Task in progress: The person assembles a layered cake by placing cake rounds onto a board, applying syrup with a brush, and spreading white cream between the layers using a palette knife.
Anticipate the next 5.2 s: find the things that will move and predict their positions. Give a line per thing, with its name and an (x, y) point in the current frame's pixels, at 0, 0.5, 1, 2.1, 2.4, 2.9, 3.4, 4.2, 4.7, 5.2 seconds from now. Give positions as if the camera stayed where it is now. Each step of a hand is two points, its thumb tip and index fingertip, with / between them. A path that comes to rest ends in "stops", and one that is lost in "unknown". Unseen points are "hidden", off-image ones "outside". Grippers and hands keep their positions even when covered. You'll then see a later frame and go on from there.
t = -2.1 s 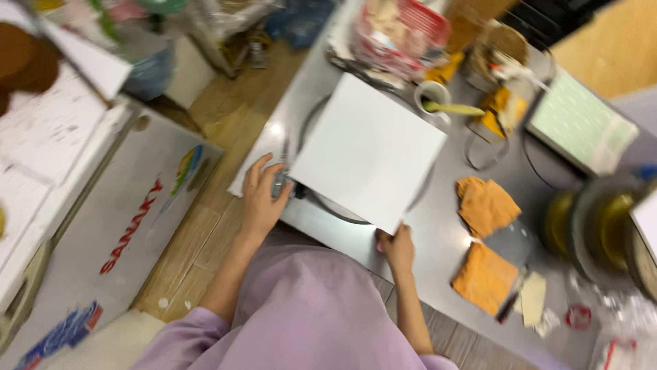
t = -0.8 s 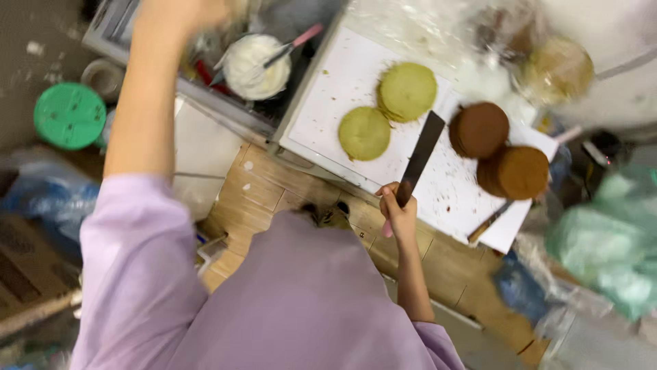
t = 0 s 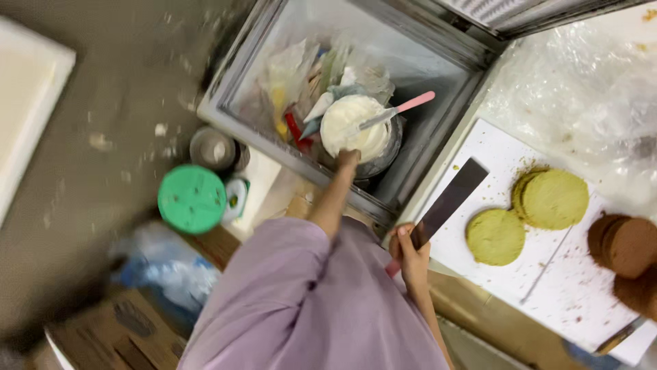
long pink-handled palette knife: (441, 213) (455, 265) (454, 280) outside outside outside outside outside outside outside
metal mixing bowl of cream: (357, 131) (365, 130) (365, 117) (399, 232) (467, 353) outside outside outside outside outside
cream-smeared pink-handled spatula: (392, 111) (392, 111) (392, 111) (392, 111) (392, 111) (392, 111) outside outside outside outside
left hand: (359, 157)/(355, 161) (366, 156)/(364, 158) (379, 130)/(377, 131) (366, 272)/(365, 276) outside outside outside outside outside outside
right hand: (401, 228)/(394, 235) (411, 253)/(404, 256) (411, 263)/(402, 265) outside outside outside outside outside outside outside

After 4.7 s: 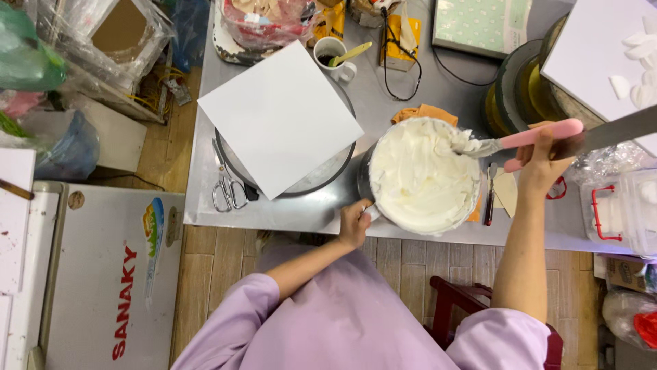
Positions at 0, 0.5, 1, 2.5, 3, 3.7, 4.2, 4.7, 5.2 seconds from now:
square white cake board: (280, 119) (280, 119) (242, 144) (268, 142) (263, 150) (256, 154) stops
long pink-handled palette knife: (595, 139) (514, 189) (453, 215) (396, 245) (328, 245) (276, 197) (272, 186) (255, 205) (338, 219)
metal mixing bowl of cream: (421, 177) (407, 173) stops
cream-smeared pink-handled spatula: (508, 142) (492, 132) stops
round metal cake turntable: (284, 132) (284, 132) (250, 145) (274, 138) (274, 144) (280, 146) stops
left hand: (371, 212)/(370, 215) (298, 223)/(290, 190) (230, 238)/(225, 208) (183, 177)/(192, 167) (192, 205)/(176, 179) (193, 210)/(188, 185) stops
right hand: (546, 126)/(542, 129) (522, 226)/(529, 214) (459, 224)/(463, 215) (403, 252)/(405, 240) (329, 268)/(331, 244) (288, 221)/(283, 203) (283, 214)/(282, 196) (271, 227)/(266, 209) (331, 240)/(336, 226)

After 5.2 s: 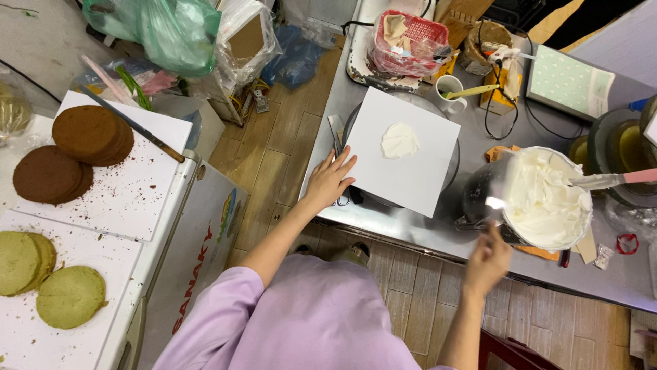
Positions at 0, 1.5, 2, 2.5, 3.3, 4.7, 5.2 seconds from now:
long pink-handled palette knife: (494, 218) (242, 237) outside outside (125, 352) (515, 294) (558, 295)
green cake round: (71, 296) (71, 296) (71, 296) (71, 296) outside (411, 187) (406, 204)
left hand: (354, 180)/(356, 158) (231, 338)/(173, 313) unknown
right hand: (481, 236)/(490, 224) (281, 272)/(266, 255) outside/(153, 368) outside (160, 369)/(154, 344) (473, 321)/(494, 315) (521, 326)/(548, 324)

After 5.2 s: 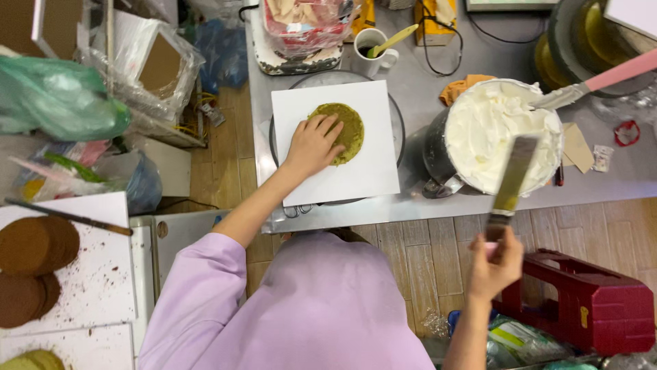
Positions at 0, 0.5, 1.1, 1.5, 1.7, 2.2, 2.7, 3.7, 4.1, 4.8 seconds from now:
long pink-handled palette knife: (508, 195) (350, 151) (288, 150) (291, 146) (293, 146) (295, 144) (306, 140) (310, 154) (304, 156) (478, 131)
green cake round: (336, 134) (325, 120) stops
yellow-handled pastry brush: (393, 40) (393, 40) (397, 42) (407, 39) (411, 31) (406, 43) (359, 104) (384, 120) (401, 44) (391, 32)
left hand: (340, 145)/(339, 121) (347, 218)/(347, 215) (303, 194)/(308, 199) (306, 192)/(309, 197) (307, 192)/(309, 197) (306, 192)/(309, 197) (316, 194)/(318, 198) (309, 206)/(309, 206) (306, 210)/(306, 213) (382, 236)/(390, 203)
right hand: (480, 235)/(503, 226) (376, 150)/(379, 133) (400, 27)/(410, 28) (415, 17)/(423, 18) (416, 15)/(424, 17) (416, 27)/(424, 31) (384, 91)/(386, 91) (417, 108)/(418, 121) (418, 40)/(429, 35) (482, 181)/(481, 176)

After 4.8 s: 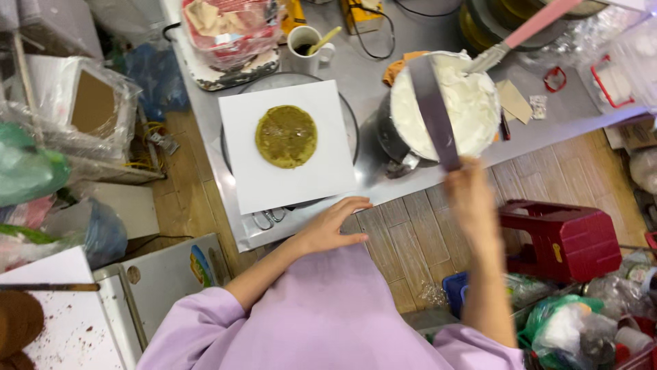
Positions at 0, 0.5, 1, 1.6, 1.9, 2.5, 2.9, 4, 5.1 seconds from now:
square white cake board: (287, 146) (287, 146) (287, 146) (287, 146) (283, 141) (289, 137) (291, 134) (289, 127) (281, 134)
long pink-handled palette knife: (438, 123) (450, 149) (462, 155) (331, 139) (344, 146) (340, 137) (346, 139) (463, 131) (317, 154)
round metal cake turntable: (291, 139) (291, 139) (291, 139) (291, 139) (288, 135) (294, 133) (294, 129) (293, 119) (286, 124)
left hand: (364, 239)/(367, 204) (413, 202)/(395, 149) (343, 180)/(340, 152) (261, 144)/(230, 123) (263, 144)/(233, 123) (262, 143)/(234, 122) (261, 142)/(233, 123) (253, 147)/(223, 131) (248, 150)/(220, 128)
right hand: (450, 172)/(449, 166) (453, 149)/(460, 150) (465, 174)/(462, 156) (353, 173)/(343, 156) (360, 180)/(351, 162) (355, 169)/(351, 153) (360, 177)/(353, 161) (468, 131)/(465, 130) (349, 178)/(337, 160)

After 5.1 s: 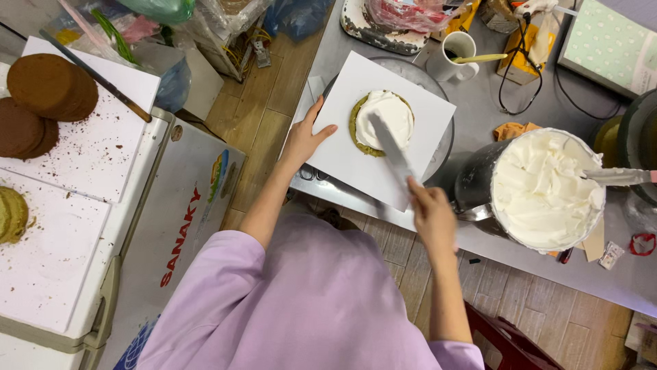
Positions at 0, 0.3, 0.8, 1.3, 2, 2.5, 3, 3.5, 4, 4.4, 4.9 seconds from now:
square white cake board: (378, 131) (370, 137) (381, 140) (389, 149) (384, 153) (373, 189) (344, 188) stops
long pink-handled palette knife: (398, 164) (397, 164) (440, 205) (448, 172) (463, 177) (445, 174) (229, 207) (184, 216) (269, 191) (359, 176) (306, 200)
green cake round: (5, 214) (5, 214) (5, 214) (5, 214) (5, 214) (5, 214) (5, 214) outside outside (80, 207) (44, 265)
round metal cake turntable: (386, 123) (379, 131) (356, 174) stops
left hand: (335, 129)/(319, 99) (331, 134)/(316, 103) (306, 147)/(302, 130) (335, 190)/(330, 164) (311, 145)/(321, 136) (322, 193)/(314, 175) (119, 250)/(98, 240) (18, 257)/outside outside (45, 230)/(1, 209) outside
right hand: (417, 200)/(414, 179) (408, 197)/(403, 178) (416, 220)/(434, 200) (407, 209)/(438, 197) (414, 207)/(446, 196) (412, 221)/(432, 206) (242, 249)/(237, 233) (208, 256)/(202, 239) (281, 238)/(281, 217) (348, 221)/(356, 204) (305, 247)/(306, 230)

